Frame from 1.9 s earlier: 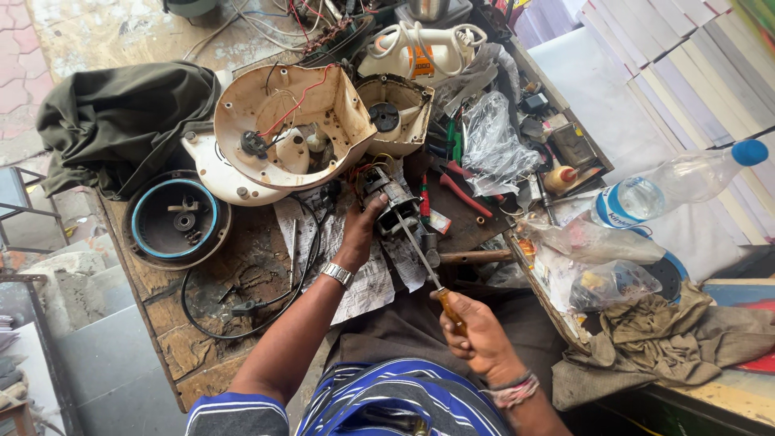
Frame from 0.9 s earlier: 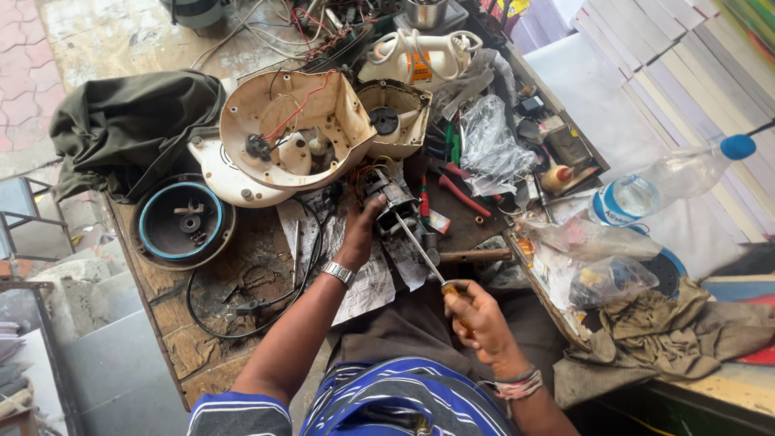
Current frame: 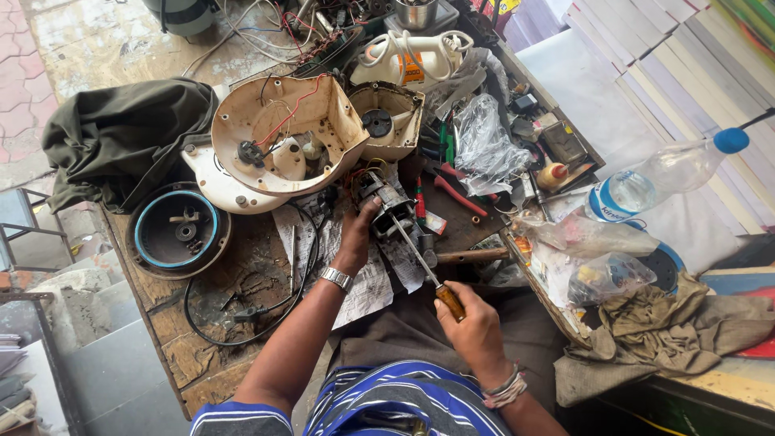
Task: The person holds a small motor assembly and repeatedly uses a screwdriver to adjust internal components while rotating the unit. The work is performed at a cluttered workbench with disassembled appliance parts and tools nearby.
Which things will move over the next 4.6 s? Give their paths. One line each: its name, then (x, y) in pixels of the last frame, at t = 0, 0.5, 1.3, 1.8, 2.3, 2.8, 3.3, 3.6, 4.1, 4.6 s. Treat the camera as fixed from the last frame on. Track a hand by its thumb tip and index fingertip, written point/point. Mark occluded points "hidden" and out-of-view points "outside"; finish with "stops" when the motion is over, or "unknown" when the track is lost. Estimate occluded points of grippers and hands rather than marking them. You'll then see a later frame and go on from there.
amber-handled screwdriver: (436, 283) (437, 283) (479, 246) (436, 199) stops
small white and red tube: (435, 223) (435, 223) (435, 223) (460, 220) (485, 218) (509, 216) (544, 212) (565, 209) stops
left hand: (378, 206)/(355, 192) (381, 208)/(354, 188) (378, 204)/(363, 192) (384, 214)/(371, 193) (384, 215)/(363, 192) (377, 208)/(375, 199) stops
right hand: (437, 301)/(446, 282) (444, 294)/(442, 269) (474, 264)/(484, 246) (443, 222)/(455, 213) (431, 219)/(446, 213) (528, 224)/(538, 217) (544, 219)/(566, 205) (413, 237)/(434, 219) (391, 234)/(425, 210) (388, 236)/(432, 209)

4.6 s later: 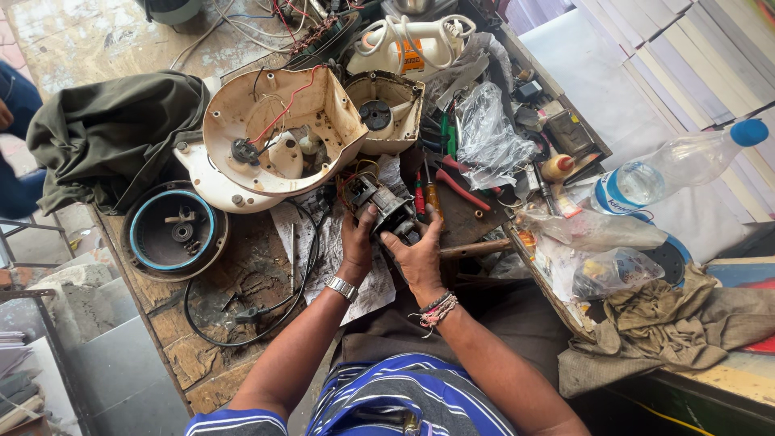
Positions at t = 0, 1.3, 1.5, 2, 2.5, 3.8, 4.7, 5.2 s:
small electric motor assembly: (385, 210) (387, 213) (387, 213) (380, 213) (384, 227) (394, 220) (404, 220) (409, 219)
wooden-handled hammer: (465, 249) (465, 249) (465, 249) (465, 249) (443, 270) (462, 243) (476, 238) (476, 238)
left hand: (370, 208)/(367, 199) (372, 217)/(366, 197) (376, 212)/(367, 193) (366, 213)/(365, 195) (366, 221)/(377, 206) (382, 203)/(387, 189) (393, 221)/(395, 204) (396, 225)/(397, 203)
right hand: (384, 234)/(428, 205) (471, 304)/(473, 296) (463, 308)/(466, 301) (465, 293)/(469, 277) (454, 289)/(465, 279) (457, 266)/(471, 231) (411, 254)/(435, 217) (409, 251)/(447, 214)

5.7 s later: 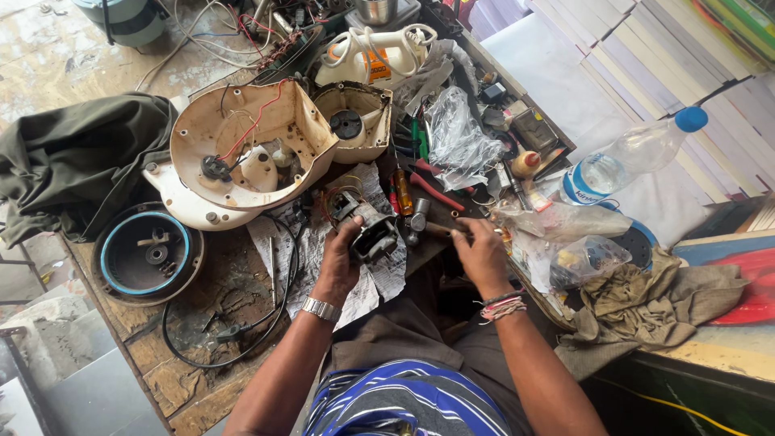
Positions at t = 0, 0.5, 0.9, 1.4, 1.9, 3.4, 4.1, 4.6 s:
amber-handled screwdriver: (401, 180) (392, 185) (424, 213) (433, 302) (428, 299) stops
right hand: (450, 232)/(458, 220) (394, 202)/(406, 172) (448, 215)/(440, 205) (442, 323)/(449, 298) (436, 329)/(443, 300) (437, 322)/(445, 295) (439, 322)/(446, 291) (443, 312)/(455, 289)

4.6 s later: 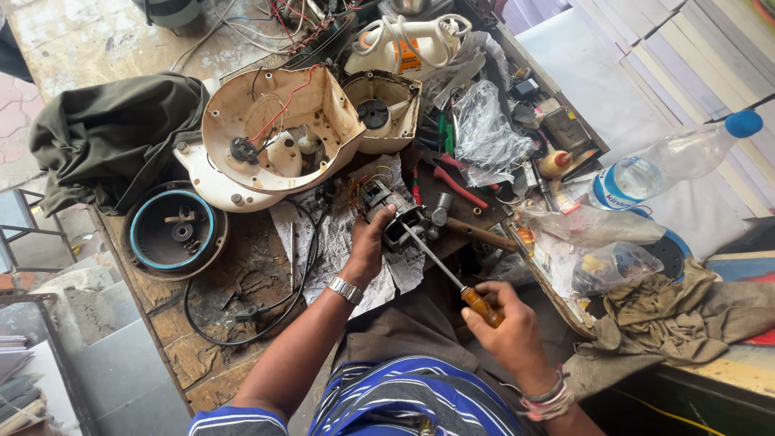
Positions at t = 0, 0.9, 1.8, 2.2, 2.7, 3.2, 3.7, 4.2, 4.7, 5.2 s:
small electric motor assembly: (394, 214) (388, 213) (385, 216) (389, 215) (392, 209) (381, 200) (378, 199) (379, 200) (395, 216) (401, 223)
amber-handled screwdriver: (461, 287) (460, 285) (450, 290) (451, 297) (463, 289) (463, 290) (451, 284) (447, 285) (452, 299) (451, 304)
left hand: (391, 207)/(388, 208) (388, 207)/(386, 213) (384, 212)/(376, 207) (389, 212)/(364, 208) (386, 203)/(385, 204) (352, 182)/(387, 183) (346, 182)/(384, 183) (345, 183)/(385, 185) (380, 203)/(397, 206) (390, 214)/(394, 224)
right hand: (466, 307)/(480, 285) (460, 304)/(475, 284) (453, 308)/(465, 294) (459, 309)/(448, 309) (471, 303)/(466, 292) (463, 308)/(474, 287) (453, 299)/(462, 281) (452, 296)/(457, 286) (451, 320)/(462, 295) (467, 311)/(452, 318)

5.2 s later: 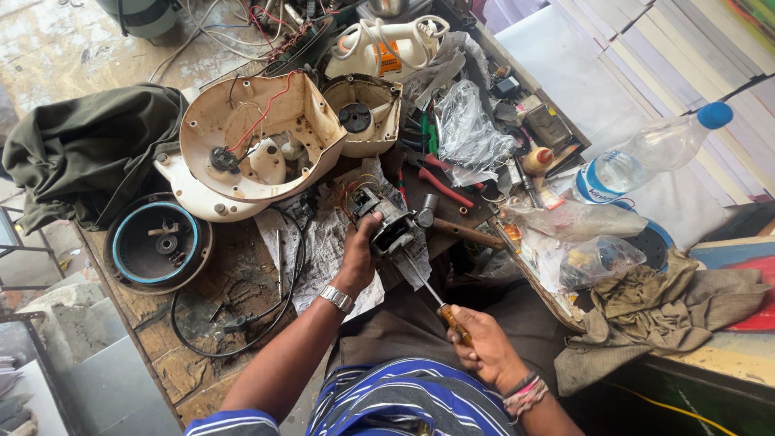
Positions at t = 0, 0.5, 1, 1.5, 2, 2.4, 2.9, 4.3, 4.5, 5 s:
small electric motor assembly: (389, 225) (370, 218) (369, 213) (394, 214) (393, 212) (379, 211) (373, 212) (378, 229) (374, 208) (375, 209)
amber-handled screwdriver: (441, 304) (484, 266) (424, 187) (424, 187) (424, 187) (424, 187) (424, 187) (424, 205) (426, 189) (447, 268)
left hand: (377, 217)/(382, 226) (371, 223)/(363, 202) (372, 226)/(353, 194) (401, 228)/(383, 196) (397, 227)/(380, 196) (382, 224)/(362, 191) (375, 223)/(355, 188) (370, 214)/(377, 208) (367, 208)/(375, 209) (367, 201)/(374, 202)
right hand: (458, 310)/(444, 318) (492, 287)/(494, 273) (423, 242)/(439, 215) (405, 259)/(448, 212) (405, 255)/(442, 209) (397, 280)/(421, 242) (390, 300)/(387, 280) (430, 221)/(436, 190) (438, 215)/(446, 186) (458, 283)/(464, 263)

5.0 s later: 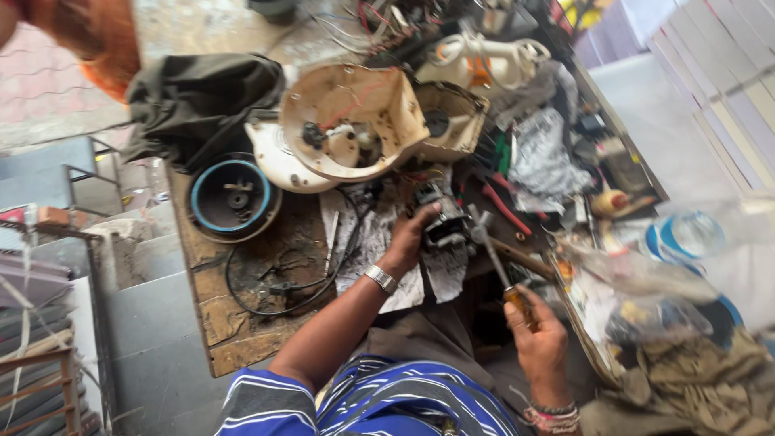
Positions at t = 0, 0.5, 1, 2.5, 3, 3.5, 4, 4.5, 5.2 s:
amber-handled screwdriver: (507, 288) (495, 310) (491, 310) (487, 309) (497, 305) (503, 300) (498, 300) (500, 297) (503, 294)
right hand: (509, 307)/(518, 289) (493, 332)/(504, 310) (493, 333)/(496, 313) (503, 323)/(485, 307) (507, 320)/(497, 300) (511, 315)/(503, 295) (508, 318)/(500, 299) (513, 313)/(503, 294) (509, 312)/(519, 288)

